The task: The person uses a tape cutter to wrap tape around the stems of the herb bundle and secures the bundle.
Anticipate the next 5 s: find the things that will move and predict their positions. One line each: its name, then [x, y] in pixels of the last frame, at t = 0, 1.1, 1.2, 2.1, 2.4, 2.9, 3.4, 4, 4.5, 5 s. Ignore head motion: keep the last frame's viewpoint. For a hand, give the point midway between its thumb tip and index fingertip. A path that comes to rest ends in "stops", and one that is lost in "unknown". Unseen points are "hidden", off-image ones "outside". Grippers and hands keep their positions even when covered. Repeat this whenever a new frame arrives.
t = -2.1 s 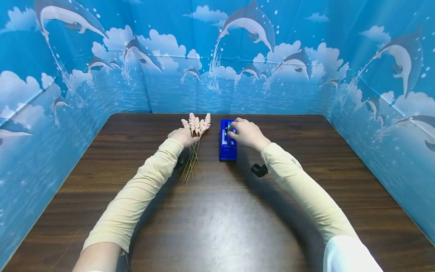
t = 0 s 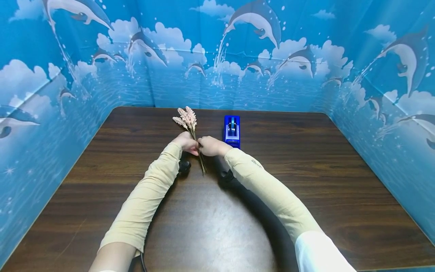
pink flower herb bundle: [192, 131] [183, 105] [184, 106] [186, 111] [187, 113] [186, 132] [184, 139] [179, 142] [183, 144] [187, 148]
left hand: [194, 148] [202, 119] [203, 118] [214, 116] [219, 122] [226, 124] [221, 139] [216, 147] [222, 150] [227, 150]
right hand: [195, 148] [205, 131] [205, 130] [221, 119] [225, 127] [232, 132] [236, 136] [239, 140] [232, 139] [228, 137]

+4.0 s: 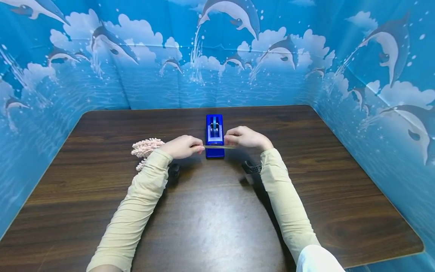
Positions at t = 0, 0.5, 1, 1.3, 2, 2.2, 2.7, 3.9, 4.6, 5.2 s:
pink flower herb bundle: [155, 148] [159, 150] [164, 154] [166, 156] [165, 158] [165, 158] [163, 160] [149, 154] stops
blue tape dispenser: [215, 136] [215, 136] [215, 136] [209, 131] [207, 130] stops
left hand: [197, 151] [203, 154] [208, 153] [208, 152] [208, 150] [208, 148] [206, 146] [196, 154] stops
right hand: [221, 141] [213, 141] [209, 139] [206, 135] [204, 134] [206, 138] [207, 149] stops

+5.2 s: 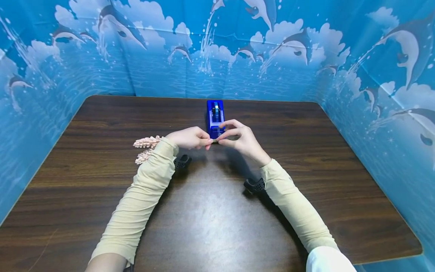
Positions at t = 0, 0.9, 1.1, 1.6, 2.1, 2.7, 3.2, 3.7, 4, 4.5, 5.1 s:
pink flower herb bundle: [154, 145] [153, 143] [153, 144] [152, 147] [153, 149] [157, 149] [158, 150] [156, 150] [157, 151] [151, 158] [156, 147]
left hand: [205, 145] [204, 149] [205, 149] [204, 153] [205, 161] [207, 157] [206, 157] stops
right hand: [213, 141] [213, 143] [215, 143] [219, 150] [222, 162] [225, 157] [225, 156] [223, 156] [221, 157] [219, 155] [220, 153]

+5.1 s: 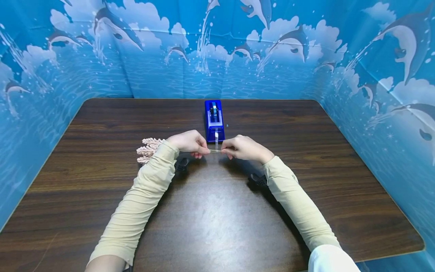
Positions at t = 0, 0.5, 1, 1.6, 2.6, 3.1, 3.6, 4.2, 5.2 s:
left hand: [202, 154] [201, 152] [201, 150] [200, 149] [201, 147] [200, 147] [202, 146] [200, 147] [201, 140]
right hand: [218, 153] [218, 150] [219, 149] [218, 148] [219, 146] [220, 144] [226, 143] [228, 143] [228, 137]

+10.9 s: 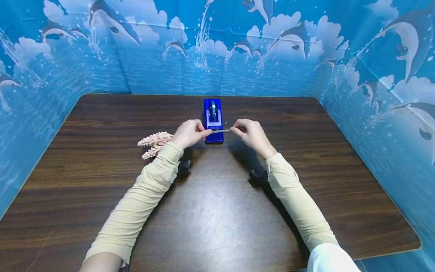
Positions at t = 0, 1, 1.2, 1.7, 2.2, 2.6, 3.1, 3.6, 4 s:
pink flower herb bundle: [160, 142] [161, 138] [161, 139] [162, 139] [163, 143] [158, 138] [162, 133] [160, 140] [158, 140]
left hand: [201, 133] [201, 134] [200, 134] [198, 136] [198, 143] [199, 137] [201, 138] stops
right hand: [227, 129] [225, 134] [226, 136] [225, 138] [225, 143] [226, 136] [220, 140] [221, 133] [220, 134]

